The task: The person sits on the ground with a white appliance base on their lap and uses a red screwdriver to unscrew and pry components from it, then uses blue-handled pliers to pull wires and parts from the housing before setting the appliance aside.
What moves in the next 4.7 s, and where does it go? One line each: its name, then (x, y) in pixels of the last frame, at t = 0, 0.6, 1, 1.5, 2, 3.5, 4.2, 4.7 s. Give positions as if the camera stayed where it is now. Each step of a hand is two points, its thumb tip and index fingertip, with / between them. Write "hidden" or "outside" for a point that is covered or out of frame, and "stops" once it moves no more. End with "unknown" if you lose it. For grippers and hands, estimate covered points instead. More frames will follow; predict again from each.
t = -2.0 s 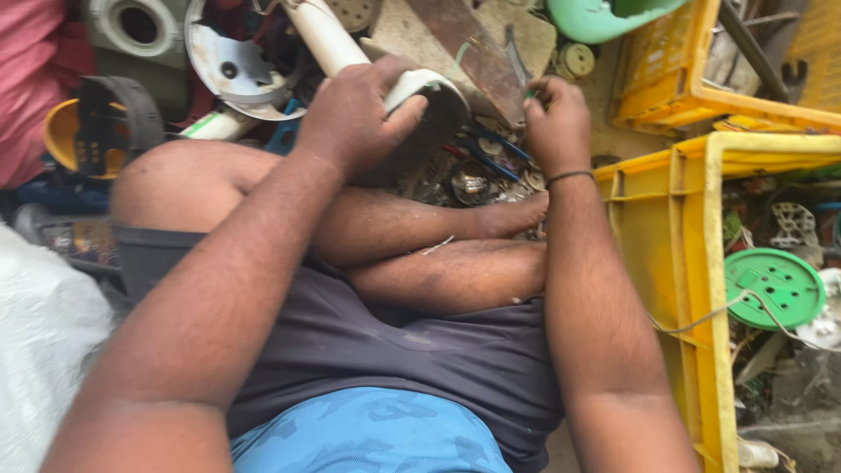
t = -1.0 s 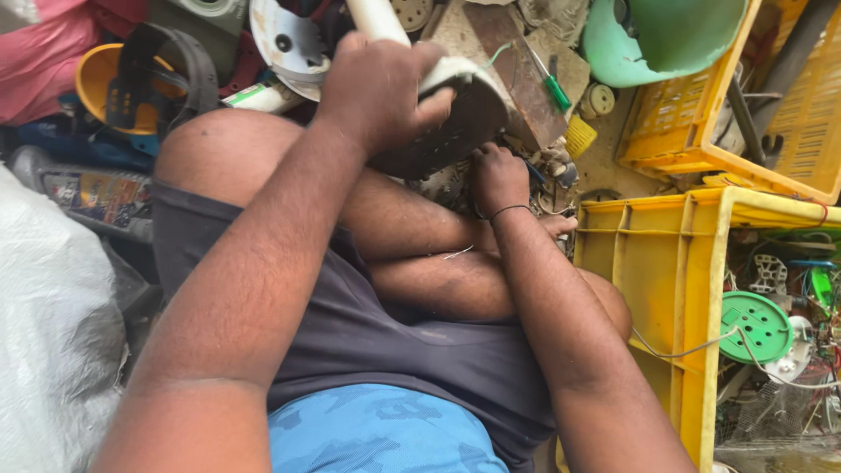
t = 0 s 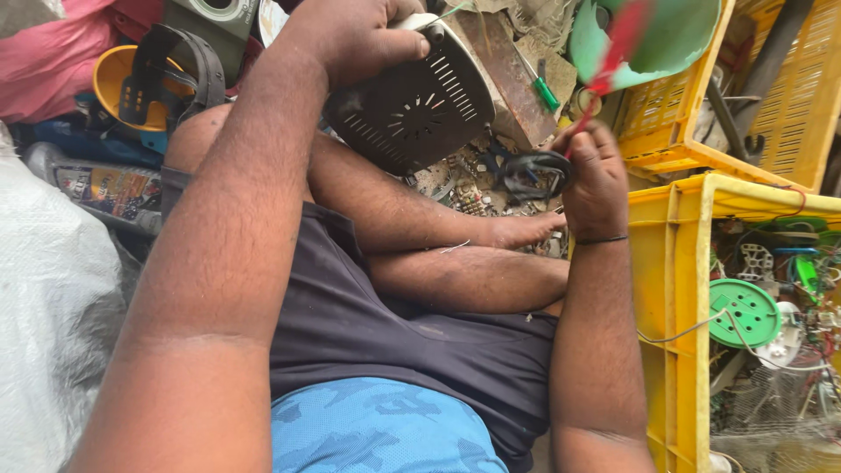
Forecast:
white appliance base with black vented bottom: (410, 95) (473, 127) (496, 139) (475, 138) stops
red screwdriver: (598, 89) (630, 179) (614, 166) (612, 169) (580, 176) (516, 128) (516, 131) (522, 136)
left hand: (421, 47)/(414, 29) (495, 111)/(485, 90) (520, 138)/(525, 125) (508, 198)/(491, 198) (535, 230)/(522, 217) (481, 82)/(486, 75) (503, 89)/(515, 72) (515, 89)/(526, 77)
right hand: (581, 138)/(569, 133) (609, 154)/(599, 136) (603, 147)/(573, 138) (689, 159)/(623, 143) (637, 153)/(585, 149) (573, 146)/(569, 129) (555, 160)/(547, 149) (541, 171)/(531, 145)

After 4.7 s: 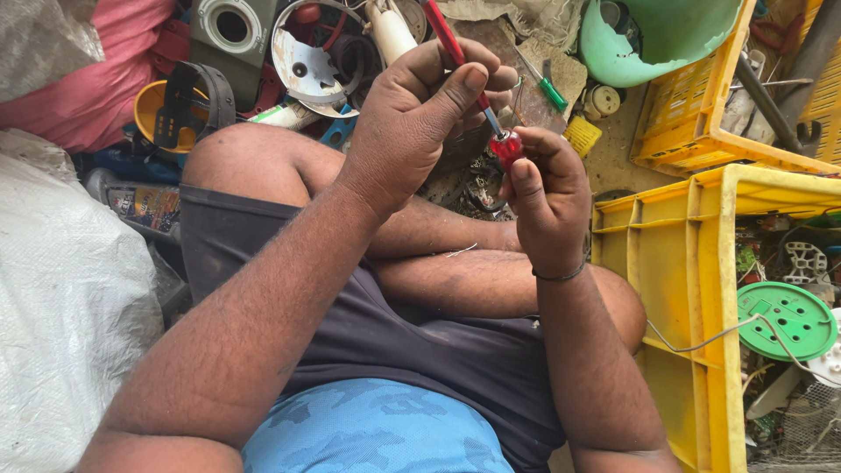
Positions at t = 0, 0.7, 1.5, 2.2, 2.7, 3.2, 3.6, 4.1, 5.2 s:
white appliance base with black vented bottom: (453, 138) (453, 138) (453, 138) (450, 114) (417, 118) (404, 100) (399, 95) (400, 95) (411, 105)
red screwdriver: (494, 125) (500, 132) (499, 136) (548, 147) (513, 204) (476, 181) (461, 177) (449, 172) (496, 184)
left hand: (471, 76)/(487, 64) (492, 86)/(513, 73) (502, 93)/(512, 91) (506, 96)/(487, 45) (436, 97)/(435, 61) (408, 68)/(410, 35) (394, 60)/(397, 32) (392, 63)/(393, 31) (439, 109)/(444, 71)
right hand: (521, 160)/(514, 136) (498, 177)/(508, 153) (499, 175)/(501, 162) (548, 186)/(552, 166) (529, 251)/(527, 218) (491, 239)/(500, 190) (478, 234)/(485, 187) (468, 225)/(471, 179) (521, 228)/(524, 195)

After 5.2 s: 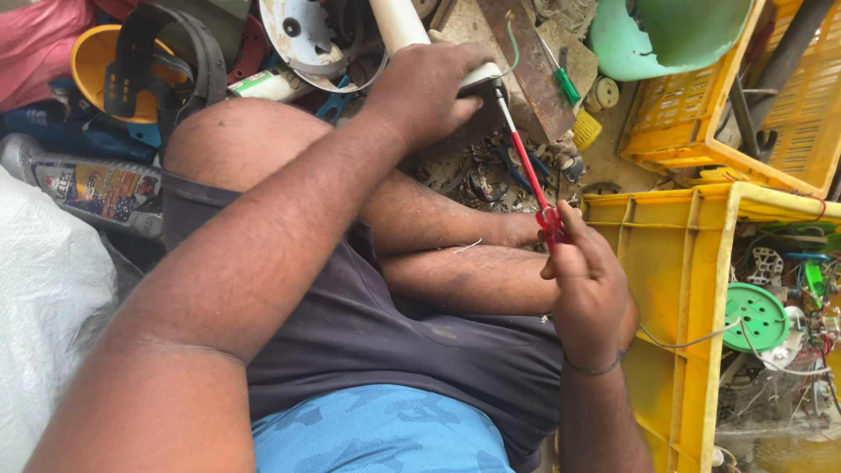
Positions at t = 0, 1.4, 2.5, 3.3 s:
white appliance base with black vented bottom: (447, 95) (468, 92) (471, 85) (473, 85)
red screwdriver: (539, 194) (577, 175) (571, 180) (559, 185)
left hand: (476, 102)/(487, 60) (517, 122)/(566, 31) (521, 124)/(531, 105) (517, 125)/(532, 110)
right hand: (566, 245)/(565, 208) (574, 208)/(602, 205) (619, 220)/(607, 206) (570, 223)/(585, 208)

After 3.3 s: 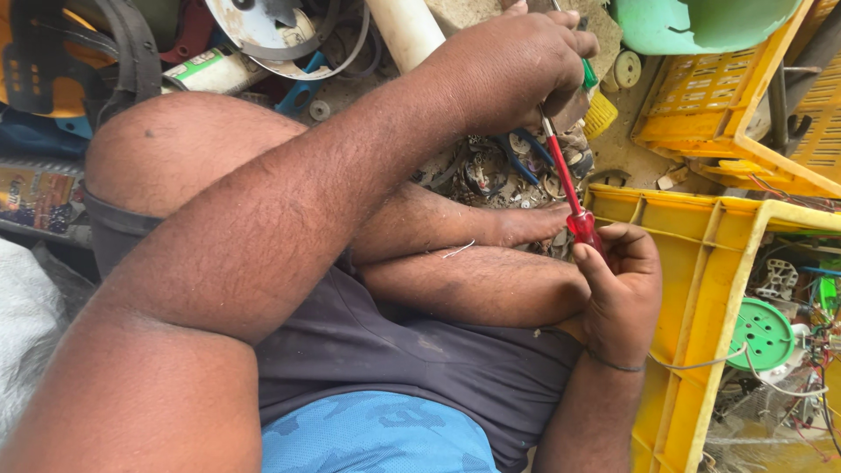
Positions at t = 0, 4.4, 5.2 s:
white appliance base with black vented bottom: (480, 79) hidden (472, 135)
red screwdriver: (573, 200) (571, 222) (600, 219)
right hand: (582, 245)/(601, 229) (606, 262)/(564, 243) (611, 271)/(678, 241)

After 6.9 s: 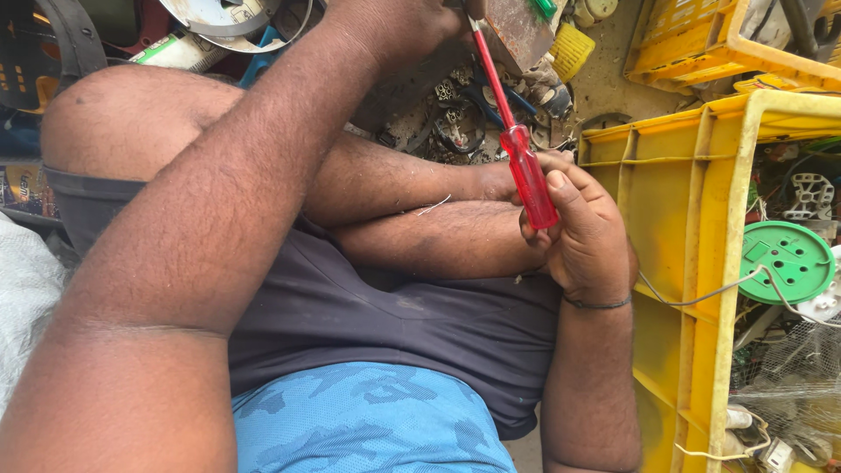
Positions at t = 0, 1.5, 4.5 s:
red screwdriver: (509, 121) (545, 119) (621, 105)
right hand: (559, 171)/(529, 156) (556, 174)/(611, 133) (605, 162)/(605, 139)

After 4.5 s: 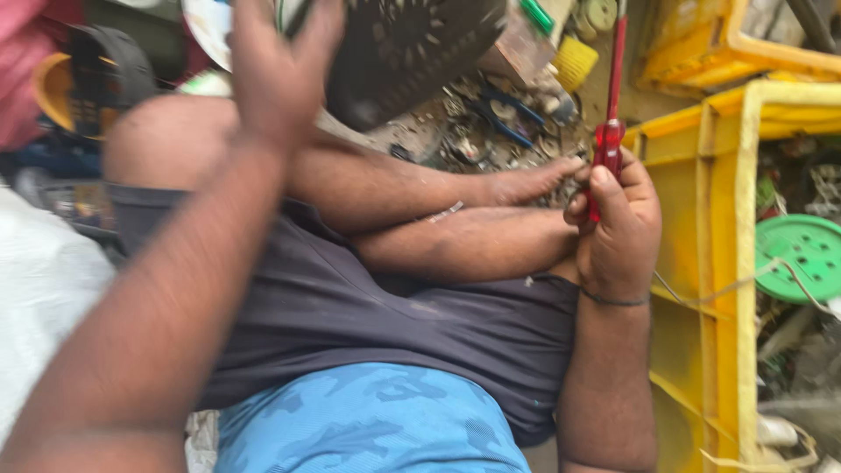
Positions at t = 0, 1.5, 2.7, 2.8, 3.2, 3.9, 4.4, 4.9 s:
white appliance base with black vented bottom: hidden (378, 73) (421, 41) stops
red screwdriver: (612, 116) (443, 162) (501, 159) (494, 165) (497, 155) (489, 154) (499, 161) (494, 159)
right hand: (600, 172)/(599, 150) (474, 221)/(480, 173) (541, 205)/(530, 177) (530, 209)/(511, 192) (515, 204)/(528, 169) (504, 201)/(509, 151) (513, 211)/(507, 180) (542, 205)/(527, 174)

